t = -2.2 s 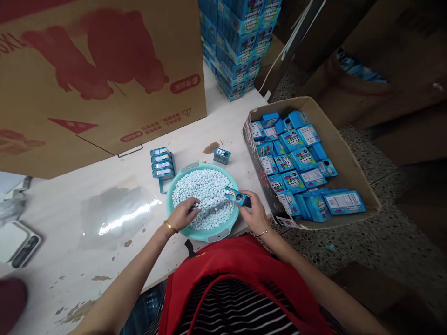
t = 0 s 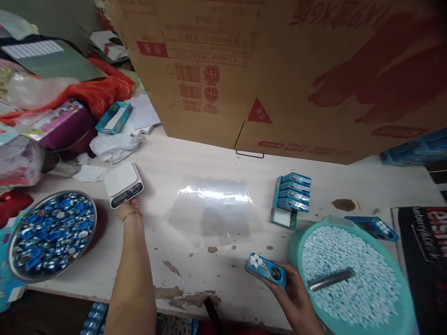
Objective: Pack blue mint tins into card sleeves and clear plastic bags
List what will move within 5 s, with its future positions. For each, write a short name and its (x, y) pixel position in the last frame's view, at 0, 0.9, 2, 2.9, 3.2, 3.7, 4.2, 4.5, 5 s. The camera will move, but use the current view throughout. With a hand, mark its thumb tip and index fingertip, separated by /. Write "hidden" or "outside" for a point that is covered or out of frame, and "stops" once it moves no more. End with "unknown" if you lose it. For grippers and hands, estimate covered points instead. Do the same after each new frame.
white digital scale: (130, 186) (255, 258) (260, 256) (251, 254) stops
blue mint tin: (265, 270) outside outside outside outside (279, 262) (259, 244) (254, 245) (254, 245)
right hand: (271, 280)/(274, 266) outside outside outside outside outside/(390, 315) (369, 309)/(374, 289) (352, 301)/(352, 282) (398, 299)/(386, 286)

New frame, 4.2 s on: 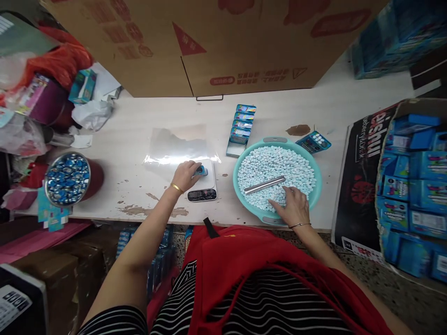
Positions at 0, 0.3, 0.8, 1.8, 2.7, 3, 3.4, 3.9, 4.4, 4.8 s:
handful of pale blue mints: hidden hidden (291, 196) hidden (225, 192) (219, 200) (219, 198) (212, 184) (227, 191) (239, 203)
left hand: (202, 175)/(201, 164) (179, 166)/(177, 159) (173, 186)/(174, 185) (180, 197)/(182, 196) (199, 207)/(200, 201) (215, 204)/(216, 196) (214, 200)/(217, 196) (203, 180)/(203, 180) (219, 192)/(222, 188) (233, 202)/(235, 199)
right hand: (270, 199)/(281, 188) (266, 199)/(270, 188) (287, 188)/(288, 185) (193, 173)/(194, 171) (220, 186)/(220, 184) (216, 193)/(212, 192) (215, 191)/(211, 189) (210, 176)/(207, 176) (224, 184)/(221, 181) (235, 196)/(233, 191)

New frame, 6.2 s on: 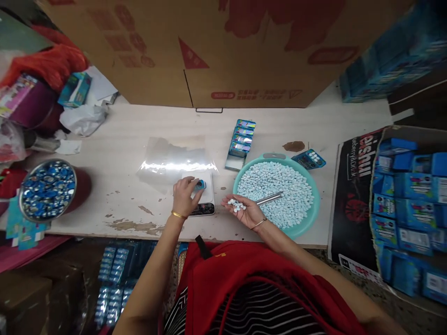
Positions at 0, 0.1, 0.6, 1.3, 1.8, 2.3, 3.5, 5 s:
blue mint tin: (197, 186) (197, 185) (207, 140) stops
blue mint tin: (309, 159) (309, 159) (309, 159) (323, 147) (216, 163) (202, 187) (195, 188) (246, 189)
handful of pale blue mints: (237, 205) (246, 204) (271, 202) (288, 203) (277, 218) (254, 224) (232, 215) (263, 200)
left hand: (202, 190)/(200, 181) (200, 191)/(198, 178) (210, 141)/(209, 135) (315, 151)/(318, 147) (214, 168)/(215, 160) (207, 195)/(205, 180) (209, 204)/(205, 191) (241, 197)/(245, 185)
right hand: (234, 197)/(230, 197) (243, 195)/(240, 195) (269, 191)/(265, 194) (293, 191)/(278, 197) (275, 205)/(268, 210) (251, 213)/(248, 214) (228, 206)/(226, 207) (262, 192)/(262, 187)

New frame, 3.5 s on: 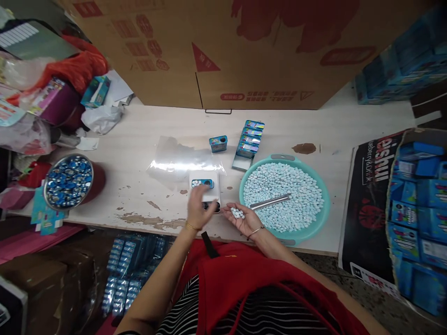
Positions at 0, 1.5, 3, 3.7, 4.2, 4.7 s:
blue mint tin: (203, 184) (253, 187) (202, 184) (207, 184) (246, 189) (250, 193)
handful of pale blue mints: (237, 213) (270, 199) (257, 218) (236, 206) (261, 202) (271, 207)
left hand: (215, 200)/(211, 187) (247, 194)/(252, 183) (251, 221)/(255, 219) (208, 188)/(206, 180) (247, 197)/(247, 187) (252, 203)/(257, 194)
right hand: (234, 203)/(232, 205) (269, 191)/(269, 187) (252, 209)/(248, 204) (234, 196)/(231, 196) (261, 193)/(262, 187) (271, 198)/(273, 193)

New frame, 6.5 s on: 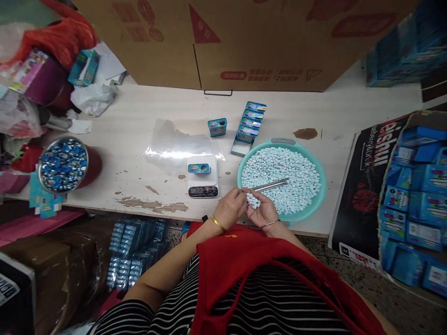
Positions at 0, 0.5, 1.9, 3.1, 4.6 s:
blue mint tin: (199, 168) (199, 168) (199, 168) (199, 168) (224, 172)
handful of pale blue mints: (253, 200) (235, 191) (244, 210) (270, 195) (248, 187)
left hand: (246, 201)/(247, 202) (221, 180)/(222, 181) (238, 199)/(239, 200) (185, 165)/(186, 164) (229, 183)/(232, 172)
right hand: (250, 191)/(247, 186) (234, 183)/(230, 180) (240, 195)/(236, 206) (266, 184)/(260, 187) (243, 173)/(240, 177)

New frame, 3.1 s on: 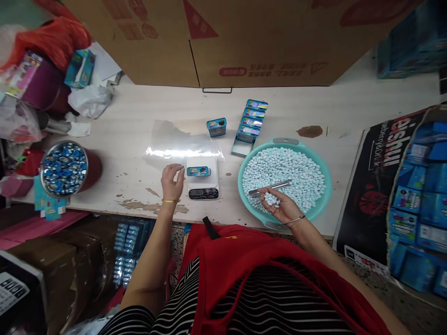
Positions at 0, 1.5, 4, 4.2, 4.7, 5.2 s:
blue mint tin: (198, 171) (223, 177) (212, 142) (212, 142) (212, 142) (210, 134)
handful of pale blue mints: (272, 199) (248, 192) hidden hidden hidden hidden
small round tin cap: hidden hidden (65, 177) (89, 159) hidden hidden
left hand: (184, 170)/(185, 168) (228, 189)/(231, 178) (68, 176)/(69, 175) (89, 162)/(89, 161) (202, 131)/(202, 131) (216, 120)/(209, 116)
right hand: (267, 188)/(261, 191) (242, 178)/(240, 182) (151, 182)/(156, 181) (119, 161)/(131, 166) (212, 144)/(211, 146) (219, 133)/(215, 120)

